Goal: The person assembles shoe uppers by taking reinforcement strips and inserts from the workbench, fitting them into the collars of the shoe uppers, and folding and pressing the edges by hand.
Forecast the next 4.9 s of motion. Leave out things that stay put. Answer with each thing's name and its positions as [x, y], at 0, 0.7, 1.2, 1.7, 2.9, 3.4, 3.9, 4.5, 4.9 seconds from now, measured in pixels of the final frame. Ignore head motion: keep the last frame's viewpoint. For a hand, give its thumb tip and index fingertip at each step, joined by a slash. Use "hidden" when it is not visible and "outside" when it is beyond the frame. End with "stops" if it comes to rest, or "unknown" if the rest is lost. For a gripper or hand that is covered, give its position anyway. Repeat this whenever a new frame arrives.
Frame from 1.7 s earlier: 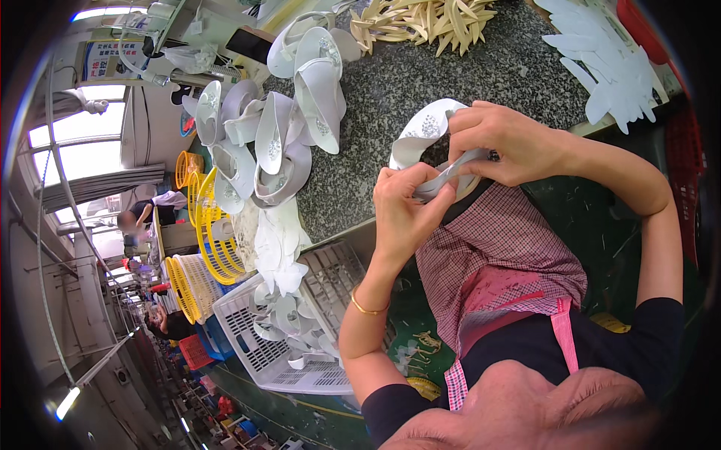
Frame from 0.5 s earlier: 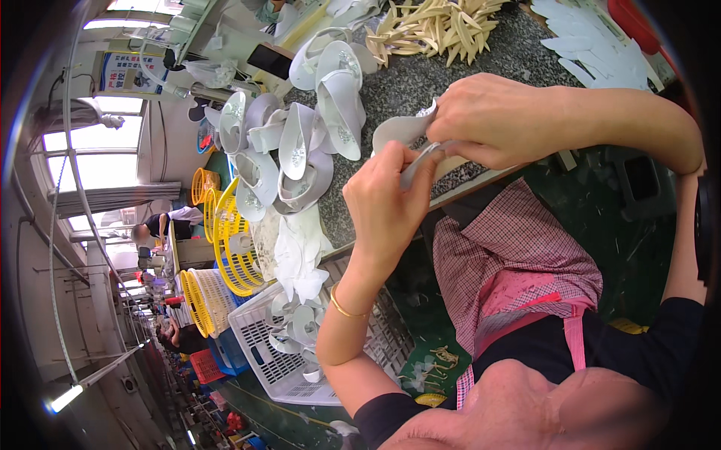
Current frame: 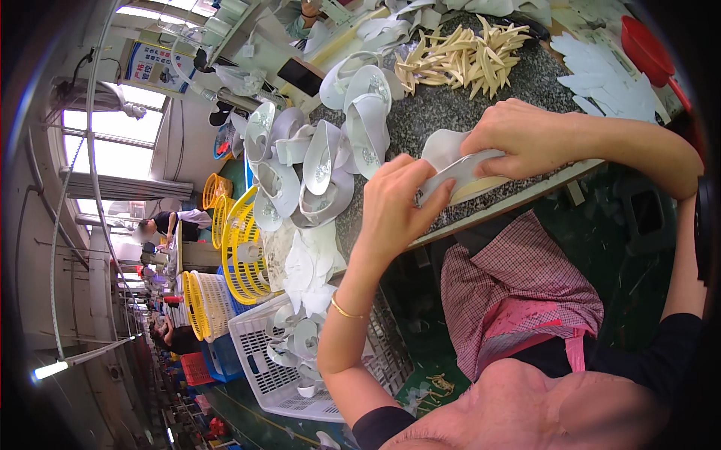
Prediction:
white shoe upper with rhinestone ornament: [460, 169] [473, 160] [446, 146] [451, 140] [435, 183] [436, 191] [450, 195] [466, 188] [461, 187]
left hand: [449, 183]/[428, 181] [435, 170]/[437, 139] [428, 153]/[421, 144] [445, 140]/[433, 113] [452, 202]/[444, 180] [454, 215]/[444, 191] [444, 221]/[444, 195] [434, 222]/[443, 194] [460, 218]/[464, 193]
right hand: [490, 172]/[485, 161] [489, 176]/[475, 167] [462, 147]/[444, 141] [462, 129]/[456, 122] [455, 186]/[447, 160] [463, 185]/[464, 177] [462, 180]/[455, 173] [477, 170]/[478, 164] [454, 178]/[458, 170]

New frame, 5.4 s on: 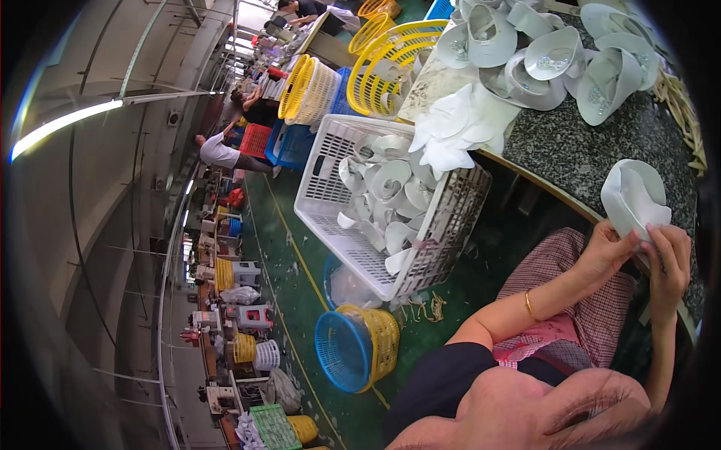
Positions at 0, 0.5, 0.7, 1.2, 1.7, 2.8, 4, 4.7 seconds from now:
white shoe upper with rhinestone ornament: [634, 199] [630, 195] [629, 195] [645, 222] [640, 223] [645, 239] [643, 253] [646, 246]
left hand: [631, 232]/[641, 218] [639, 241]/[640, 226] [641, 242]/[641, 227] [629, 235]/[633, 223] [620, 249]/[630, 233] [629, 275]/[633, 248] [631, 300]/[635, 262] [642, 288]/[645, 251]
right hand: [654, 244]/[657, 229] [652, 245]/[654, 235] [650, 247]/[652, 236] [650, 272]/[653, 259] [647, 277]/[652, 268] [637, 307]/[646, 294] [638, 319]/[647, 310] [644, 301]/[650, 296]

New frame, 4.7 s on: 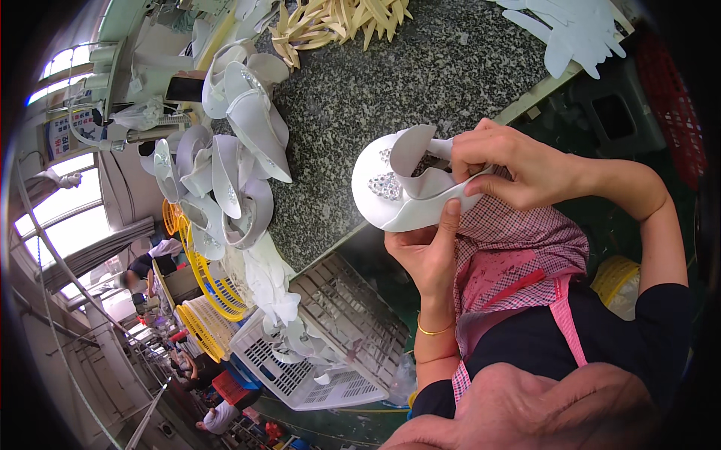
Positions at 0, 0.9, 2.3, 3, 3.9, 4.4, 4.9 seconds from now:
white shoe upper with rhinestone ornament: [411, 180] [386, 169] [379, 167] [400, 178] [412, 185] [415, 194] [406, 188]
left hand: [454, 201]/[418, 180] [403, 204]/[386, 175] [404, 195]/[388, 181] [427, 204]/[407, 187] [436, 218]/[407, 199] [439, 223]/[405, 198] [432, 217]/[400, 196]
right hand: [473, 196]/[472, 185] [457, 190]/[453, 174] [436, 177]/[430, 162] [436, 188]/[432, 179] [448, 204]/[442, 195] [448, 208]/[451, 202] [444, 219]/[438, 203]

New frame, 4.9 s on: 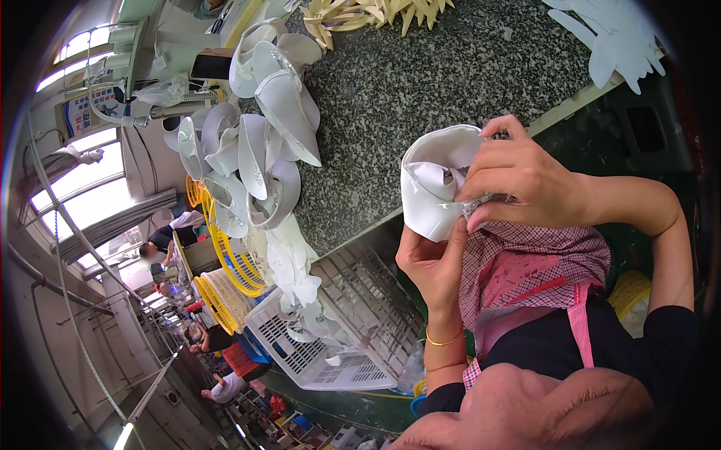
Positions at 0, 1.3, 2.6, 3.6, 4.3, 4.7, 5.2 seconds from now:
white shoe upper with rhinestone ornament: [439, 183] [436, 177] [412, 152] [420, 110] [461, 133] [458, 133] [451, 135]
left hand: [463, 216]/[432, 190] [450, 210]/[432, 194] [412, 170]/[396, 154] [450, 149]/[444, 149] [451, 164]/[447, 153] [455, 167]/[450, 152] [454, 180]/[452, 149]
right hand: [476, 220]/[471, 203] [460, 202]/[463, 193] [454, 104]/[418, 90] [493, 129]/[456, 97] [503, 145]/[480, 132] [507, 155]/[493, 140] [501, 162]/[486, 143]

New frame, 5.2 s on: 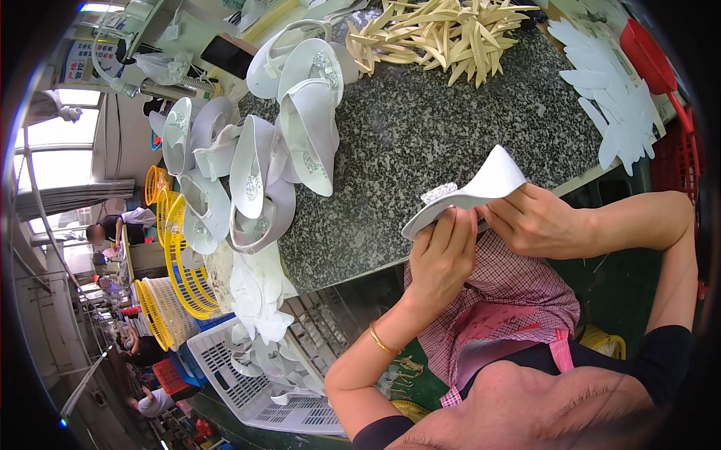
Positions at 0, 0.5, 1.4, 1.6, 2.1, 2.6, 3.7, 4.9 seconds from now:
white shoe upper with rhinestone ornament: [467, 191] [438, 188] [422, 184] [463, 195] [482, 161] [478, 167] [477, 172] [474, 175]
left hand: [461, 234]/[468, 205] [441, 231]/[446, 212] [394, 229]/[402, 209] [410, 226]/[441, 196] [470, 219]/[467, 197] [471, 220]/[470, 205] [459, 228]/[473, 205] [430, 230]/[437, 220]
right hand: [508, 223]/[498, 204] [499, 226]/[490, 210] [480, 218]/[468, 213] [512, 179]/[500, 192] [499, 217]/[482, 195] [499, 216]/[488, 201] [514, 217]/[509, 209] [495, 230]/[487, 221]

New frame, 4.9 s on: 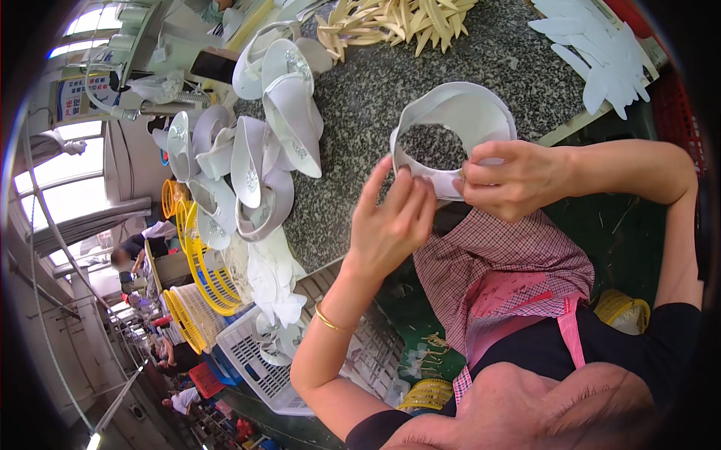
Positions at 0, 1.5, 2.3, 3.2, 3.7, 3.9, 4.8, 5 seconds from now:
white shoe upper with rhinestone ornament: [453, 137] [384, 203] [372, 204] [388, 168] [379, 179] [380, 174] [377, 156] [368, 149]
left hand: [418, 197]/[424, 187] [397, 236]/[393, 204] [398, 238]/[395, 217] [408, 205]/[403, 186] [407, 213]/[399, 198] [405, 213]/[400, 205] [406, 201]/[405, 194] [412, 182]/[405, 187]
right hand: [483, 189]/[472, 181] [452, 217]/[430, 201] [440, 225]/[429, 213] [430, 209]/[429, 183] [430, 216]/[422, 193] [423, 216]/[410, 189] [430, 188]/[424, 181] [436, 190]/[427, 184]

